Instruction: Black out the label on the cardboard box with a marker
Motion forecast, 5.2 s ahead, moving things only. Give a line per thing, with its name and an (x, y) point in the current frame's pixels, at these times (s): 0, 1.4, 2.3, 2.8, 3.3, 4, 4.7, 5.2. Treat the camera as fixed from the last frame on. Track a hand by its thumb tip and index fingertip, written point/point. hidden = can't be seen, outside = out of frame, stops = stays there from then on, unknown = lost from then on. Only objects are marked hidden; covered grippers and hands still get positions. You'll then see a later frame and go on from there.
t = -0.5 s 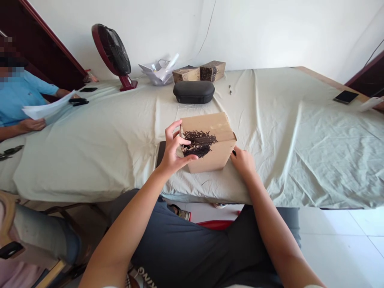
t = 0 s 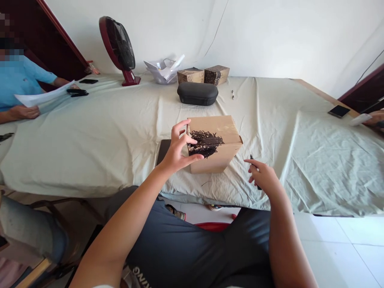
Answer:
cardboard box with blacked-out patch: (214, 144) (209, 146) (211, 143) (209, 147) (211, 147) (210, 147) (208, 141) (204, 142)
black marker: (255, 166) (225, 119) (243, 119) (231, 131) (220, 137) (226, 136) (263, 154) (253, 166)
left hand: (203, 159)/(195, 145) (203, 159)/(196, 145) (204, 159)/(199, 144) (205, 162)/(193, 126) (206, 166)/(194, 123) (206, 165)/(194, 123) (201, 158)/(187, 120) (191, 161)/(179, 116)
right hand: (251, 168)/(244, 160) (208, 127)/(210, 131) (223, 130)/(229, 136) (208, 139)/(214, 145) (201, 140)/(201, 142) (205, 141)/(208, 147) (252, 158)/(258, 143) (251, 167)/(252, 156)

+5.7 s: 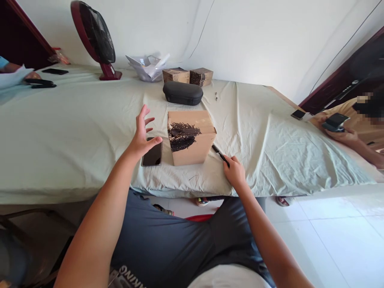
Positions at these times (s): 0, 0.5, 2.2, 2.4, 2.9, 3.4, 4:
black marker: (224, 158) (221, 156) (231, 154) (235, 159) (227, 159) (213, 153) (210, 154)
black marker cap: (215, 148) (214, 150) (235, 141) (240, 149) hidden hidden hidden
left hand: (160, 141)/(146, 106) (153, 134)/(140, 102) (129, 114)/(132, 108) (130, 115)/(134, 108) (134, 117)/(136, 110) (139, 126)/(140, 126) (157, 139)/(155, 140)
right hand: (226, 162)/(223, 156) (221, 158)/(219, 153) (232, 142)/(229, 143) (239, 151)/(234, 153) (229, 151)/(227, 163) (206, 152)/(209, 155) (204, 153)/(204, 152)

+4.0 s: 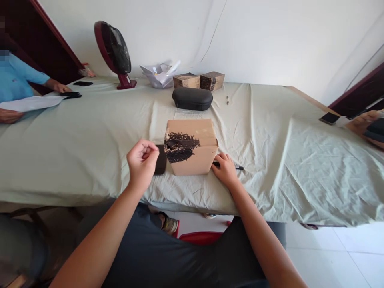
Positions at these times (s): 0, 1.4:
left hand: (157, 152)/(155, 153) (142, 149)/(144, 155)

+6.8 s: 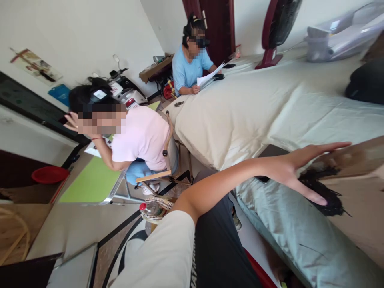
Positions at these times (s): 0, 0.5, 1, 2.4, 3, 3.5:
cardboard box with blacked-out patch: (351, 196) outside outside outside outside outside
left hand: (331, 202)/(348, 137) (329, 206)/(342, 130) (323, 204)/(338, 144) (330, 202)/(334, 163) (314, 219)/(353, 158) (314, 206)/outside

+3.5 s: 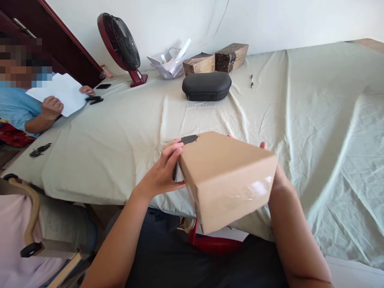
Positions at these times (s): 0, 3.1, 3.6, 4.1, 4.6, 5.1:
cardboard box with blacked-out patch: (227, 178) (222, 160) (233, 179) (215, 141) (204, 161) (207, 166)
black marker: hidden hidden hidden hidden (247, 174) (244, 162)
left hand: (190, 179)/(183, 150) (175, 176)/(177, 138) (186, 196)/(183, 158) (166, 159)/(164, 135) (177, 156)/(174, 135) (183, 162)/(174, 133)
right hand: (257, 139)/(224, 139) (262, 157)/(262, 121) (255, 141)/(242, 144) unknown

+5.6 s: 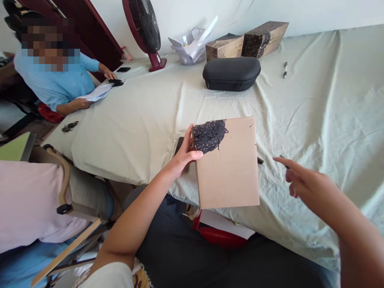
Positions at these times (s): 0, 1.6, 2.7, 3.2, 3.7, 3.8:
cardboard box with blacked-out patch: (227, 162) (231, 183) (241, 167) (232, 167) (228, 154) (226, 152)
black marker: (284, 162) (208, 80) (314, 75) (300, 193) (304, 167) (304, 165)
left hand: (203, 153)/(194, 123) (229, 197)/(205, 125) (218, 194)/(200, 125) (213, 187)/(194, 125) (205, 178)/(185, 121) (202, 179)/(183, 121)
right hand: (286, 171)/(274, 159) (191, 138)/(225, 144) (255, 115)/(283, 131) (231, 173)/(243, 163) unknown

